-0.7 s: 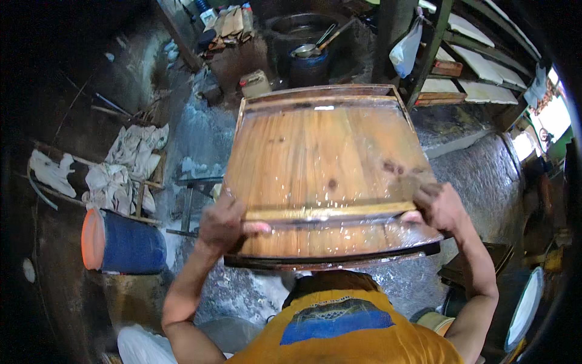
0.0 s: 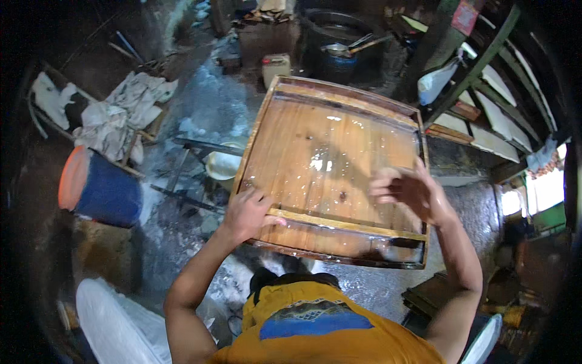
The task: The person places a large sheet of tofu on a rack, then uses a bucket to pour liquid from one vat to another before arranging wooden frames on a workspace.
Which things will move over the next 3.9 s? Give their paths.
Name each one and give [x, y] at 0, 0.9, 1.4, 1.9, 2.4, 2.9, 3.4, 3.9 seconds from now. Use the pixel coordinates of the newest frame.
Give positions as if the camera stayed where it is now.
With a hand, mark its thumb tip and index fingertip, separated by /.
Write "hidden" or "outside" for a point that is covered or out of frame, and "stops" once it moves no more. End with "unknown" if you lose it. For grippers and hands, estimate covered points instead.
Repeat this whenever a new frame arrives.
square wooden tray: [335, 170] [317, 133] [317, 133] [317, 133] [317, 133] [317, 133] [317, 133] hidden
left hand: [283, 226]/[265, 206] [119, 253]/[119, 252] [102, 248]/[103, 251] [98, 199]/[100, 201] [113, 174]/[115, 175] [130, 141]/[129, 145] [155, 100]/[153, 104] [167, 70]/[165, 72]
right hand: [416, 162]/[381, 174] [73, 115]/[71, 133] [222, 214]/[225, 210] [163, 168]/[170, 164] [166, 194]/[170, 197] [182, 145]/[185, 147] [191, 87]/[193, 90] [194, 72]/[197, 75]

